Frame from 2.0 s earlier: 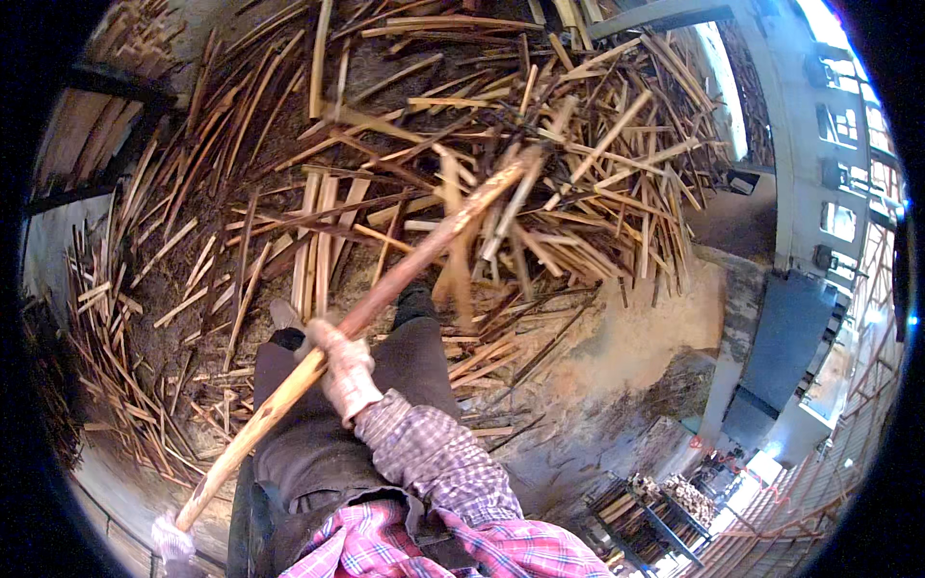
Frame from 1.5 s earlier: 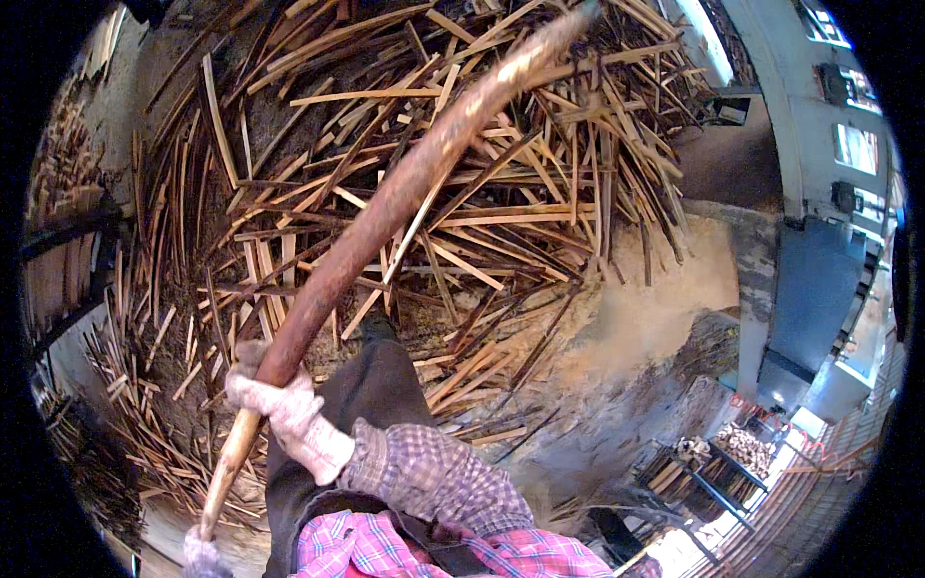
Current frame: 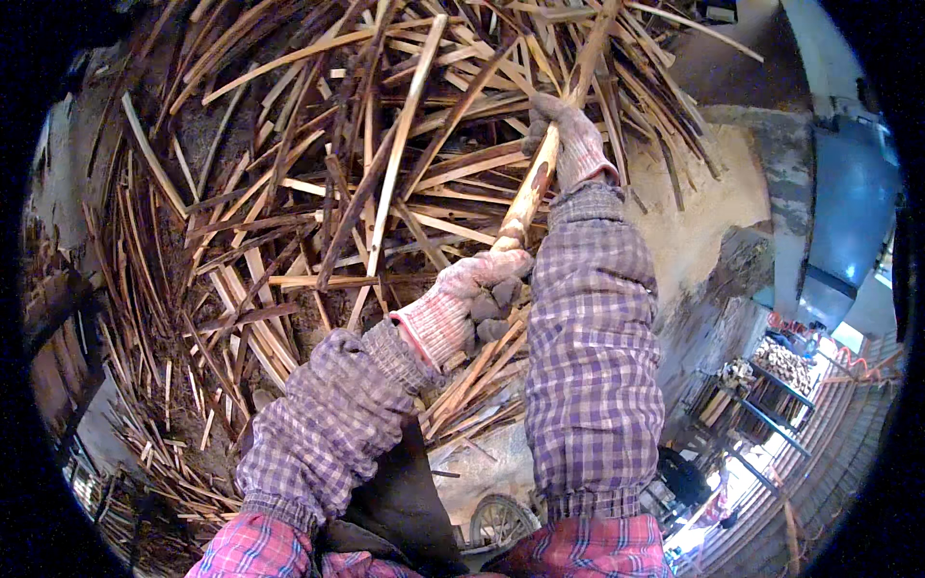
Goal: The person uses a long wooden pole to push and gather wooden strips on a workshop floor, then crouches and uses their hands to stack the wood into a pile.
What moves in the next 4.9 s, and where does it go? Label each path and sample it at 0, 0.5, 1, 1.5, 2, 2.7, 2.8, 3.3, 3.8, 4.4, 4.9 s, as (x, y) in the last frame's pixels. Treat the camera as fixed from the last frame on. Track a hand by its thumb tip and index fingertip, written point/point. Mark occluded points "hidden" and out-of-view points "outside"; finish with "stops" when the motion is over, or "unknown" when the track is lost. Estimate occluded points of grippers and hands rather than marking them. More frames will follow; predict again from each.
long wooden-handled rake: (549, 152) (382, 347) (514, 140) (366, 495) (467, 266) (284, 502) (255, 506) (390, 198) (281, 494) (234, 484) (330, 370)
pile of thin wooden strips: (434, 130) (250, 223) (419, 123) (317, 438) (403, 100) (149, 363) (122, 344) (348, 78) (146, 368) (90, 275) (212, 230)
left hand: (517, 256)/(518, 261) (336, 555)/(344, 549) (453, 362)/(460, 369) outside (375, 570)/(379, 566) outside outside (314, 501)/(308, 504) outside outside (304, 572)/(306, 558)
right hand: (537, 96)/(535, 107) (324, 375)/(332, 385) (476, 144)/(472, 162) (308, 497)/(303, 474) (469, 109)/(471, 124) (293, 307)/(310, 305) (257, 320)/(294, 290) (407, 129)/(409, 139) (312, 305)/(322, 303) (234, 293)/(255, 320) (425, 89)/(415, 93)

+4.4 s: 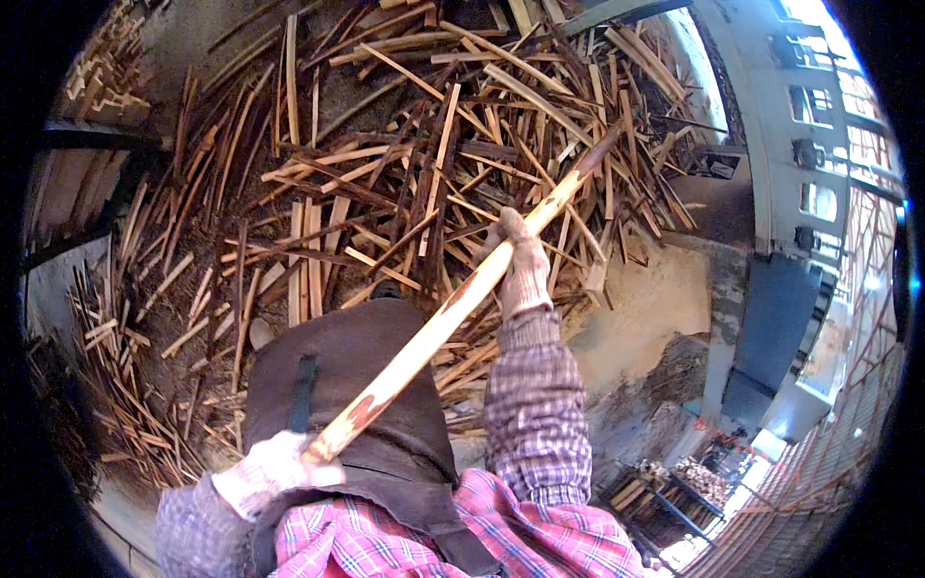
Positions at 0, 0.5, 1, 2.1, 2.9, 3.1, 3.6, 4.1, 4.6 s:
long wooden-handled rake: (477, 286) (489, 277) (350, 377) (307, 369) (320, 326) (302, 334) (212, 413) (277, 363) (273, 360)
pile of thin wooden strips: (491, 166) (443, 182) (315, 218) (300, 249) (386, 215) (352, 231) (209, 303) (322, 258) (321, 221)
left hand: (342, 474)/(330, 461) (378, 426)/(368, 424) (250, 485)/(252, 480) (230, 482)/(225, 470) (206, 475)/(195, 467) (207, 471)/(194, 458) (127, 461)/(120, 449) (127, 463)/(120, 449) (137, 447)/(131, 437)
right hand: (512, 217)/(506, 231) (553, 181)/(544, 179) (468, 252)/(468, 254) (376, 269)/(382, 274) (339, 275)/(340, 278) (341, 264)/(343, 271) (166, 404)/(167, 407) (208, 388)/(212, 386) (290, 331)/(294, 333)

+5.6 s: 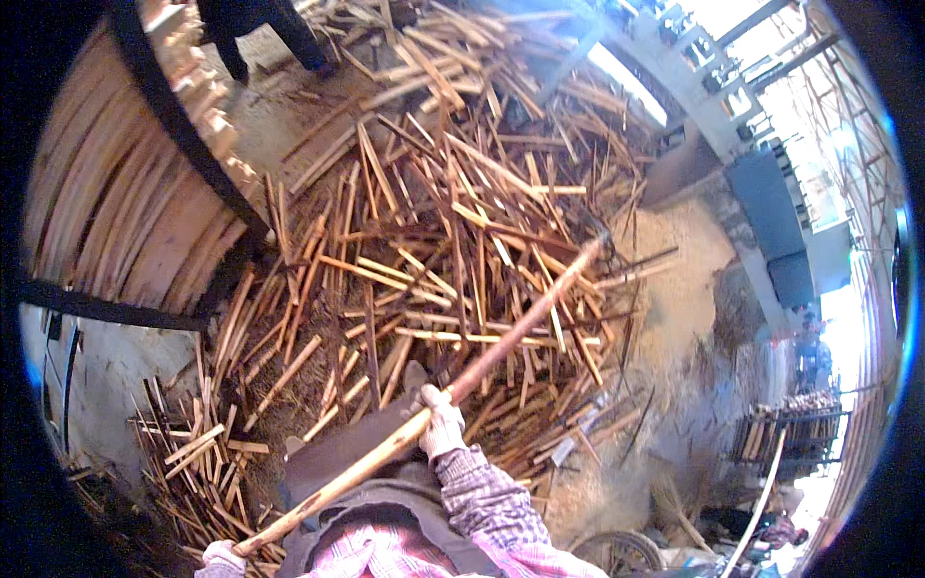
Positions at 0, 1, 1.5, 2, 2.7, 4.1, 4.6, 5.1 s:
long wooden-handled rake: (451, 397) (554, 227) (516, 333) (481, 343) (443, 391) (407, 389) (309, 478) (373, 423)
pile of thin wooden strips: (477, 246) (511, 222) (530, 289) (526, 276) (430, 300) (404, 309) (332, 378) (404, 342)
left hand: (242, 547)/(236, 548) (529, 315)/(528, 325) (438, 469)/(443, 479) (368, 505)/(377, 514) (365, 536)/(362, 527) (338, 512)/(333, 516) (197, 573)/(192, 565) (225, 569)/(220, 559)
right hand: (429, 390)/(428, 395) (536, 236)/(537, 242) (474, 346)/(473, 352) (440, 350)/(438, 359) (468, 318)/(470, 323) (441, 325)/(441, 332) (269, 476)/(272, 480) (353, 410)/(361, 408)

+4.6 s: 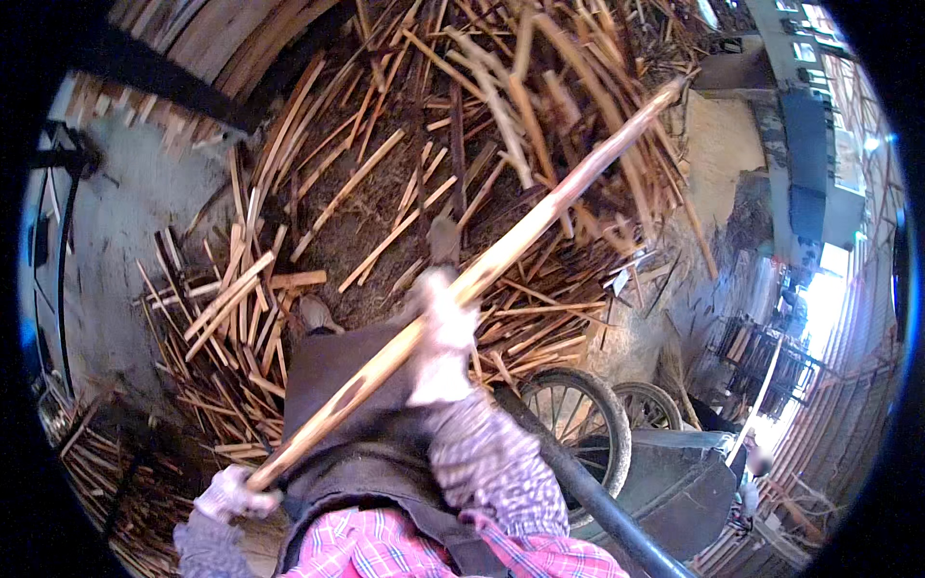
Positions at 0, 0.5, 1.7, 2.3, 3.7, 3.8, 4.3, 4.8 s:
long wooden-handled rake: (484, 270) (515, 208) (562, 181) (619, 196) (502, 325) (467, 350) (443, 360) (503, 304)
pile of thin wooden strips: (556, 123) (544, 126) (552, 121) (560, 132) (506, 154) (500, 156) (491, 168) (519, 134)
left hand: (284, 502)/(267, 489) (312, 472)/(296, 459) (326, 432)/(307, 432) (566, 341)/(559, 346) (376, 491)/(357, 477) (337, 505)/(321, 488) (261, 544)/(246, 530) (286, 507)/(272, 496)
right hand: (438, 275)/(433, 283) (514, 184)/(516, 185) (577, 157)/(580, 158) (582, 191)/(581, 198) (560, 220)/(559, 230) (537, 247)/(534, 255) (406, 367)/(405, 367) (464, 314)/(465, 316)

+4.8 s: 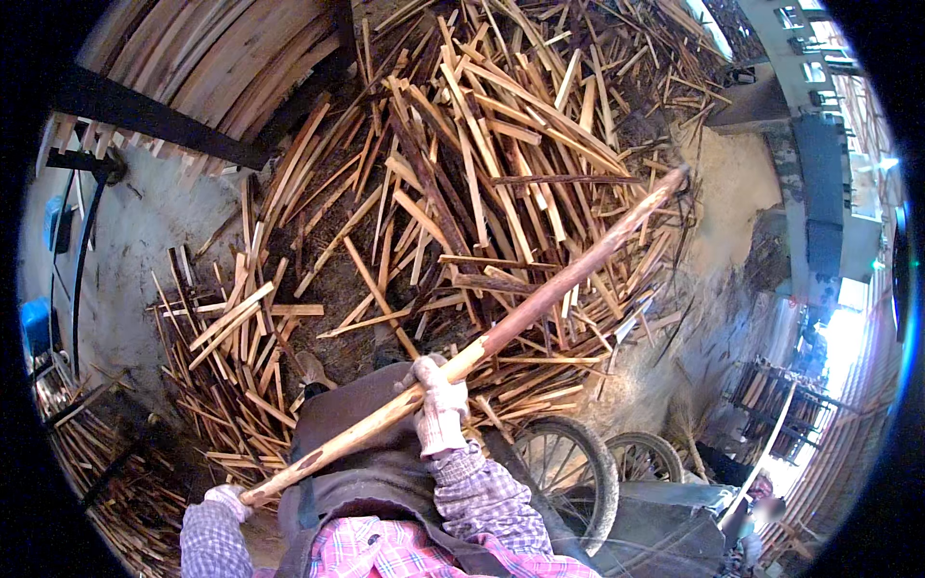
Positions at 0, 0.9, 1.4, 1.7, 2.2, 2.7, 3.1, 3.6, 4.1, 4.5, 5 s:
long wooden-handled rake: (477, 351) (526, 211) (418, 370) (332, 460) (459, 326) (483, 344) (403, 406) (295, 436) (328, 331) (277, 423) (335, 373)
pile of thin wooden strips: (506, 181) (486, 171) (460, 198) (435, 187) (435, 187) (435, 187) (435, 187) (338, 225) (417, 217) (376, 298) (388, 283)
left hand: (257, 510)/(246, 499) (461, 354)/(465, 357) (391, 495)/(394, 498) (314, 565)/(327, 561) (379, 513)/(381, 519) (395, 493)/(392, 493) (335, 525)/(331, 524) (260, 546)/(250, 540) (249, 496)/(232, 485) (242, 525)/(228, 514) (237, 537)/(225, 529)
right hand: (424, 359)/(426, 361) (497, 237)/(500, 242) (435, 333)/(437, 333) (372, 404)/(375, 395) (503, 208)/(502, 213) (485, 233)/(485, 232) (472, 260)/(472, 253) (326, 356)/(332, 360) (350, 269)/(352, 275) (299, 350)/(301, 359) (273, 410)/(275, 412)

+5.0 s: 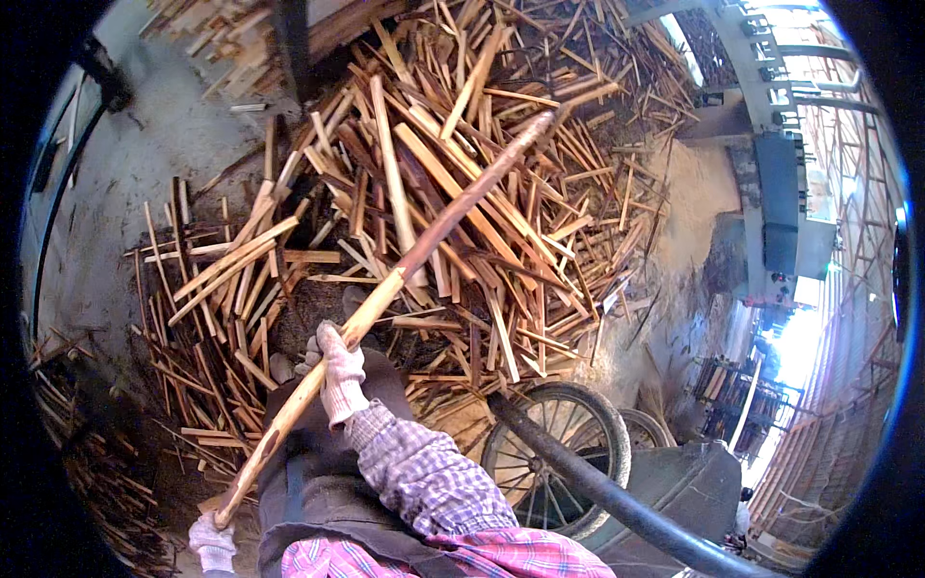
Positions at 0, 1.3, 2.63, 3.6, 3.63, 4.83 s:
long wooden-handled rake: (383, 296) (365, 366) (539, 247) (403, 327) (395, 333) (349, 468)
pile of thin wooden strips: (455, 202) (402, 233) (439, 200) (417, 188) stops
left hand: (233, 529)/(217, 520) (254, 559)/(243, 551) (484, 360)/(474, 367) (281, 502)/(265, 497) (282, 499)/(267, 494) (252, 520)/(252, 515)
right hand: (325, 324)/(322, 331) (351, 351)/(349, 359) (495, 277)/(501, 280) (438, 251)/(436, 258) (441, 247)/(438, 255) (398, 400)/(386, 417)

